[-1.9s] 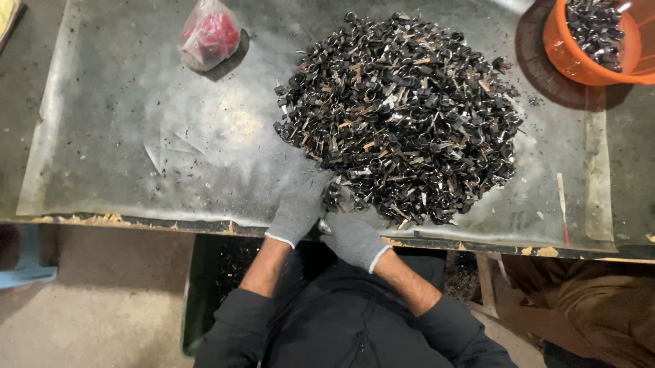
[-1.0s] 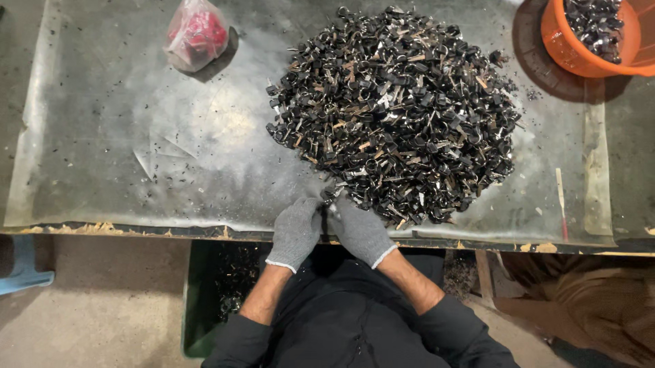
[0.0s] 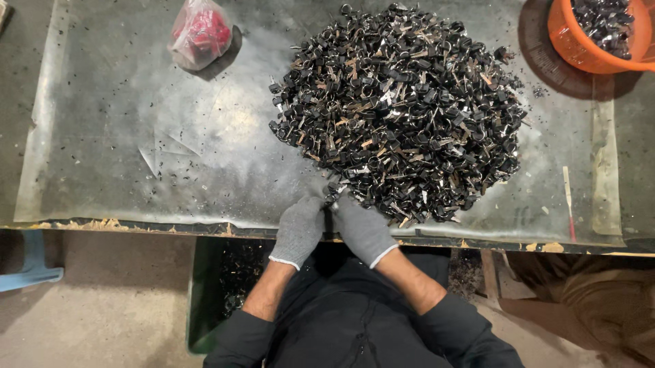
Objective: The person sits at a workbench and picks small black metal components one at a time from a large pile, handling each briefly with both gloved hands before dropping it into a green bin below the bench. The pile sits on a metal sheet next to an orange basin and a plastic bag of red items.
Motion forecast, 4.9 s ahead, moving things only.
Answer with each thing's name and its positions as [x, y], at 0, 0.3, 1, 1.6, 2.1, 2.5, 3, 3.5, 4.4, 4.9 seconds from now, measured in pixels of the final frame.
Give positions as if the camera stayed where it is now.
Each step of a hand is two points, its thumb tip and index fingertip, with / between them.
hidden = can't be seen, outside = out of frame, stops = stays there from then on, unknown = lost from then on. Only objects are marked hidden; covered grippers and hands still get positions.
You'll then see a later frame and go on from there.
small silver metal tool: [335, 206] [336, 203] [332, 208] [330, 215] [336, 219] [340, 225] [340, 227] [342, 214] [342, 209] [343, 218]
black-headed keys with ring: [330, 195] [323, 191] [326, 186] [330, 199] [300, 218] hidden hidden hidden hidden hidden
black-headed keys with ring: hidden hidden hidden hidden hidden [350, 195] [336, 208] [339, 203] [337, 200] [337, 209]
left hand: [318, 212]/[322, 203] [318, 212]/[323, 203] [318, 215]/[321, 198] [324, 222]/[317, 222] [283, 226]/[285, 224] [346, 199]/[343, 190] [329, 218]/[325, 201] [325, 217]/[325, 206] [327, 214]/[328, 206] [326, 219]/[321, 218]
right hand: [337, 214]/[345, 196] [341, 212]/[345, 192] [332, 218]/[340, 184] [334, 223]/[341, 217] [339, 227]/[344, 216] [344, 235]/[345, 218] [342, 239]/[349, 226] [340, 224]/[350, 217] [342, 217]/[351, 213] [343, 228]/[347, 217]

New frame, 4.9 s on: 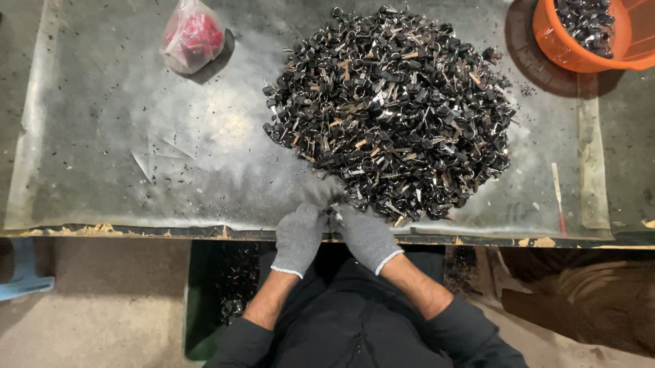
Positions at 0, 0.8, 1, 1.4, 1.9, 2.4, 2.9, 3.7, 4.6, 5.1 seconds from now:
small silver metal tool: [339, 217] [338, 214] [332, 233] [345, 219] [339, 220] [333, 213] [334, 213] [335, 212] [335, 211] [328, 212]
left hand: [322, 218]/[317, 217] [328, 231]/[318, 220] [319, 210]/[332, 196] [330, 211]/[324, 197] [323, 216]/[316, 203] [318, 215]/[316, 209] [321, 214]/[319, 210] [319, 218]/[321, 207] [320, 217]/[320, 210] [317, 219]/[323, 199]
right hand: [339, 226]/[342, 215] [336, 224]/[340, 212] [334, 243]/[335, 220] [339, 229]/[347, 215] [336, 231]/[341, 214] [332, 225]/[329, 186] [342, 217]/[343, 207] [337, 222]/[344, 214] [335, 221]/[343, 214] [335, 219]/[338, 216]

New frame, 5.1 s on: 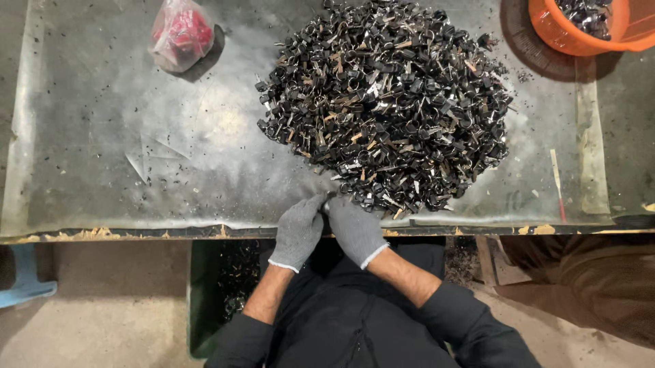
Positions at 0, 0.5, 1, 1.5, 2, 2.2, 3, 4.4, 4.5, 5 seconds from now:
small silver metal tool: [326, 206] [339, 204] [330, 211] [329, 201] [335, 203] [338, 204] [347, 206] [332, 199] [336, 201] [332, 208]
black-headed keys with ring: hidden hidden hidden hidden hidden [347, 193] [334, 196] stops
left hand: [316, 214]/[321, 193] [318, 203]/[313, 197] [316, 209]/[312, 205] [318, 207]/[313, 206] [344, 197]/[333, 198] [345, 195]/[337, 187] [330, 209]/[323, 190] [320, 206]/[322, 200] [322, 209]/[323, 203] [317, 211]/[327, 194]
right hand: [334, 213]/[337, 209] [333, 214]/[343, 199] [336, 219]/[341, 208] [331, 210]/[334, 185] [343, 231]/[344, 218] [355, 226]/[359, 216] [345, 215]/[356, 208] [337, 206]/[344, 198] [336, 209]/[343, 197] [338, 214]/[341, 203]

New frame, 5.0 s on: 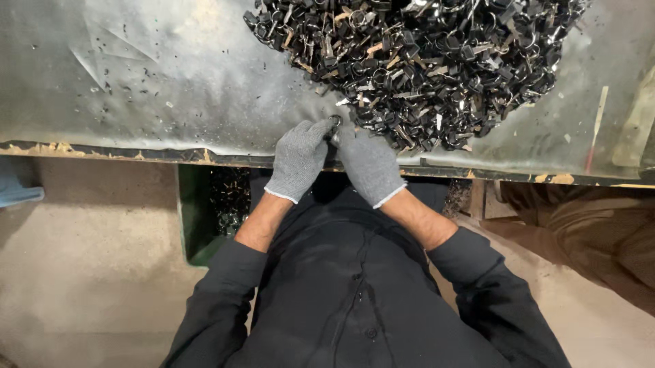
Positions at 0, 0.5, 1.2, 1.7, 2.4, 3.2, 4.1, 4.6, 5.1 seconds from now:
small silver metal tool: [336, 138] [343, 140] [340, 138] [329, 157] [338, 134] [340, 134] [331, 132] [344, 140] [330, 137]
left hand: [318, 141]/[332, 121] [325, 141]/[319, 137] [327, 143]/[322, 143] [328, 131]/[324, 111] [320, 135]/[321, 129] [323, 137]/[326, 127] [317, 138]/[327, 121] [322, 141]/[320, 131] [319, 140]/[327, 124]
right hand: [342, 146]/[348, 133] [341, 154]/[348, 129] [341, 145]/[352, 128] [332, 171]/[338, 148] [335, 144]/[344, 106] [342, 140]/[348, 120] [338, 145]/[343, 128] [342, 149]/[351, 130] [335, 146]/[343, 137]

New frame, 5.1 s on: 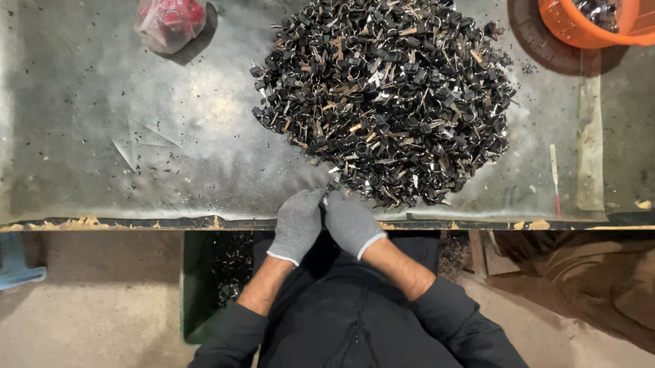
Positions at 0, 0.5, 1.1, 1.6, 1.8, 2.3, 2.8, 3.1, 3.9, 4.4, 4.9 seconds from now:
small silver metal tool: [325, 201] [333, 206] [341, 213] [337, 201] [335, 196] [339, 197] [342, 197] [332, 196] [333, 197] [328, 199] [337, 204]
black-headed keys with ring: [329, 191] [306, 204] hidden hidden hidden hidden hidden hidden hidden hidden hidden
left hand: [316, 205]/[323, 191] [290, 211]/[293, 205] [341, 196]/[337, 188] [323, 202]/[314, 190] [321, 200]/[318, 192] [320, 199]/[319, 192] [317, 202]/[316, 182] [316, 201]/[321, 193] [321, 201]/[322, 195] [316, 204]/[326, 186] [319, 203]/[313, 202]
right hand: [330, 209]/[337, 201] [336, 214]/[340, 195] [344, 223]/[349, 211] [335, 205]/[345, 187] [333, 207]/[337, 181] [345, 199]/[344, 186] [337, 204]/[345, 193] [335, 203]/[341, 197] [338, 202]/[338, 186] [333, 207]/[337, 201] [341, 211]/[345, 202]

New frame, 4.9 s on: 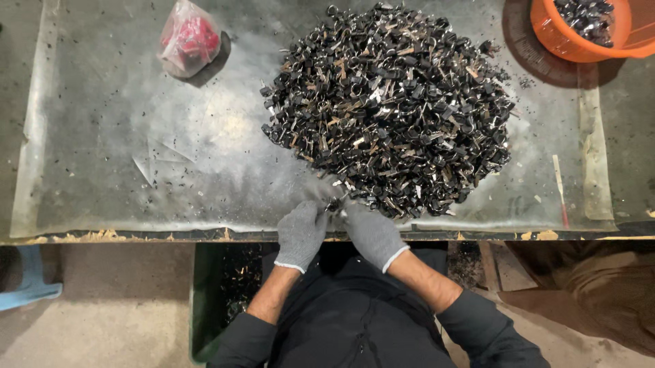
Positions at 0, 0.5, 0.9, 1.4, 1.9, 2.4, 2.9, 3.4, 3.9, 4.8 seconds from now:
small silver metal tool: [343, 214] [338, 209] [338, 210] [339, 232] [339, 207] [340, 203] [342, 207] [342, 198] [335, 211] [341, 208]
left hand: [325, 214]/[319, 212] [327, 215]/[323, 215] [328, 217]/[323, 215] [335, 205]/[347, 193] [326, 211]/[326, 204] [328, 208]/[331, 202] [326, 212]/[327, 192] [322, 213]/[320, 194] [325, 217]/[322, 217] [341, 188]/[335, 184]
right hand: [347, 221]/[350, 212] [344, 214]/[349, 201] [342, 219]/[347, 199] [339, 236]/[348, 216] [339, 218]/[345, 210] [346, 210]/[351, 206] [346, 216]/[347, 205] [338, 214]/[344, 201] [341, 218]/[347, 213] [346, 220]/[345, 195]

